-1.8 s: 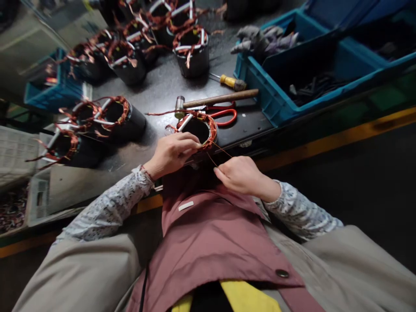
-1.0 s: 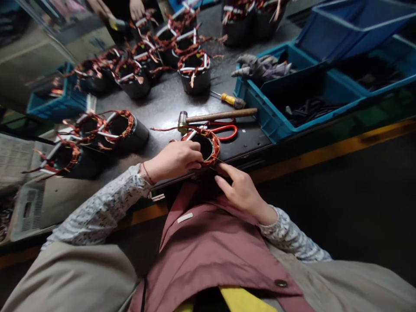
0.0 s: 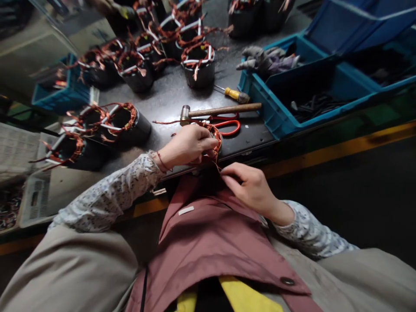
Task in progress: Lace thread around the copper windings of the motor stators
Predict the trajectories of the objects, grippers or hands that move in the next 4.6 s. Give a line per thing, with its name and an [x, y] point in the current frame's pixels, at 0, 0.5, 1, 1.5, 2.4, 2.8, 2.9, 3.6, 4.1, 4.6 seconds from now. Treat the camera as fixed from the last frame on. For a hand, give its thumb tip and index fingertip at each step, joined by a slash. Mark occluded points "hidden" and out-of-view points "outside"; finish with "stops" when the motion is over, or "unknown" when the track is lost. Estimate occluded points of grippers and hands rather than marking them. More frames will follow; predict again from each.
motor stator with copper windings: [204, 143] [201, 143] [201, 143] [201, 142] [205, 144] [206, 145] [205, 143] [207, 129] stops
thin lacing thread: [216, 163] [215, 161] [213, 165] [216, 170] [218, 174] [220, 170] [215, 169] [214, 154] [216, 157] [211, 157]
left hand: [219, 143]/[214, 155] [215, 162]/[215, 167] [218, 173]/[218, 173] [208, 163]/[209, 150] [202, 163]/[213, 161] [200, 165]/[208, 153] [200, 167]/[205, 154] [214, 161]/[211, 163] [201, 130]/[203, 134] [203, 132]/[207, 133]
right hand: [223, 174]/[219, 176] [221, 170]/[213, 172] [208, 156]/[211, 168] [226, 182]/[226, 189] [235, 176]/[238, 193] [260, 175]/[239, 171] [248, 183]/[230, 168] [216, 167]/[213, 169] [225, 159]/[220, 167] [216, 159]/[211, 167]

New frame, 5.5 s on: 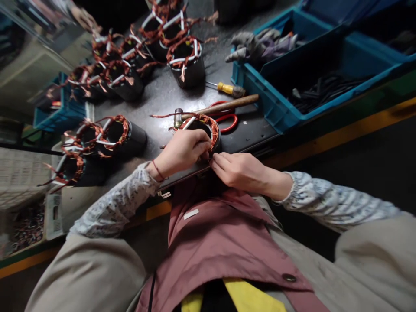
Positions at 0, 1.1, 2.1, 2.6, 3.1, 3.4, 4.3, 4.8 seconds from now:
left hand: [208, 144]/[207, 152] [207, 151]/[209, 157] [203, 162]/[209, 164] [201, 162]/[205, 164] [201, 163]/[204, 166] [202, 163]/[205, 165] [197, 161]/[201, 162] [203, 153]/[202, 146]
right hand: [217, 167]/[211, 169] [212, 156]/[204, 159] [205, 157]/[205, 163] [204, 160]/[208, 168] [201, 161]/[205, 164] [204, 164]/[206, 167] [204, 168]/[206, 170] [208, 164]/[208, 170]

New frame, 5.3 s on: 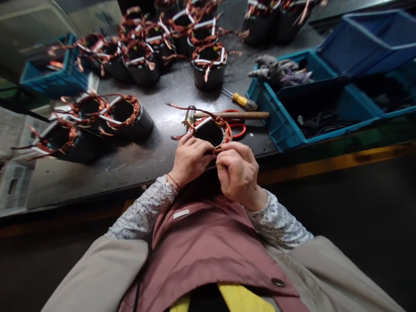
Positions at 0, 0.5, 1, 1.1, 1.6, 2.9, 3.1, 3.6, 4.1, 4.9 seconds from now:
motor stator with copper windings: [211, 136] [202, 135] [199, 136] [199, 136] [199, 136] [143, 155] [112, 157] [97, 145] stops
motor stator with copper windings: [209, 66] [209, 66] [209, 66] [209, 66] [209, 66] [209, 66] [209, 66] [192, 83] [174, 100] [166, 143]
red-handled scissors: [233, 126] [233, 126] [227, 128] [228, 130] [254, 164] [233, 137] [228, 134] [241, 125] stops
thin lacing thread: [216, 153] [200, 154] [186, 154] [190, 154] [187, 157] hidden hidden hidden hidden hidden
left hand: [214, 153]/[213, 152] [195, 149]/[197, 151] [186, 160]/[191, 160] [188, 162]/[194, 164] [183, 168]/[191, 171] [158, 172]/[155, 162] [128, 165]/[123, 155] [141, 130]/[142, 117] [165, 114]/[168, 93] [177, 158]/[174, 156]
right hand: [223, 163]/[222, 168] [221, 165]/[214, 168] [234, 126]/[226, 119] [231, 128]/[222, 119] [242, 171]/[233, 160] [235, 136]/[228, 129] [226, 128]/[223, 130] unknown

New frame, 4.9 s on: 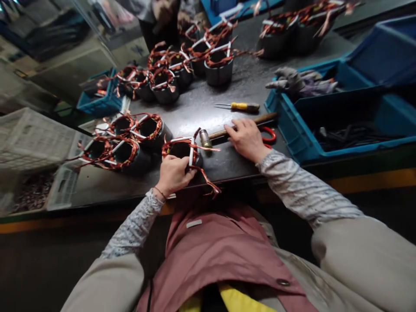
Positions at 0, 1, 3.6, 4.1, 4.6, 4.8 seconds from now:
motor stator with copper windings: [181, 155] [194, 162] [200, 157] stops
thin lacing thread: hidden hidden hidden [336, 261] [264, 227] [234, 213]
left hand: [191, 169]/[188, 167] [197, 181]/[198, 176] unknown
right hand: [227, 139]/[223, 131] [200, 166]/[201, 168] [257, 199]/[252, 202] [366, 262]/[351, 260] [351, 252]/[343, 257] [232, 217]/[237, 223]

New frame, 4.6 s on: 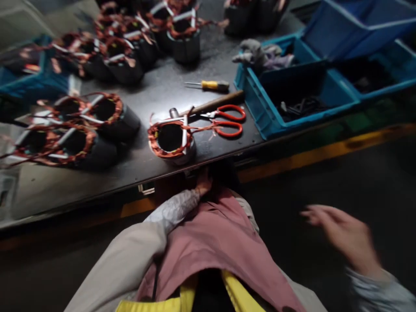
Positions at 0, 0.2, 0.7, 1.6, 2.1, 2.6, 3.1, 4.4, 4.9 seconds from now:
thin lacing thread: [238, 200] [210, 192] [189, 162] [181, 168] [187, 168] [184, 166] [184, 163] [180, 162] [175, 170]
right hand: [306, 206]/[301, 212] [207, 196]/[213, 201] [194, 174]/[192, 178] [191, 165]/[189, 172] [194, 175]/[193, 182] [191, 174]/[191, 183] [193, 171]/[193, 180] [184, 163]/[185, 168] [172, 160]/[181, 163]

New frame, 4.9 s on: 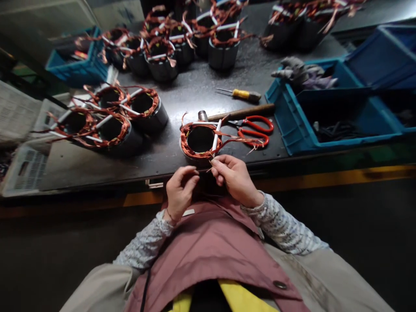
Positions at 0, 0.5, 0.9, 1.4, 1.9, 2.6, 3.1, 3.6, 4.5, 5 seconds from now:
motor stator with copper windings: [200, 143] [200, 143] [200, 143] [200, 143] [200, 143] [202, 140] [204, 134] [207, 135] [216, 133] [215, 134]
thin lacing thread: [207, 170] [214, 159] [215, 158] [215, 159] [215, 160] [221, 170] [229, 174] [233, 177] [237, 162] [227, 158]
left hand: [204, 176]/[206, 173] [212, 159]/[214, 163] [212, 158]/[214, 160] [210, 158]/[212, 162] [211, 159]/[212, 163] [210, 157]/[208, 151] [215, 147]/[211, 149] [216, 149]/[214, 148] [230, 159]/[229, 161] [209, 133]/[212, 135]
right hand: [210, 160]/[212, 164] [216, 165]/[209, 164] [217, 162]/[213, 163] [217, 160]/[213, 161] [218, 164]/[213, 165] [234, 185]/[230, 193] unknown

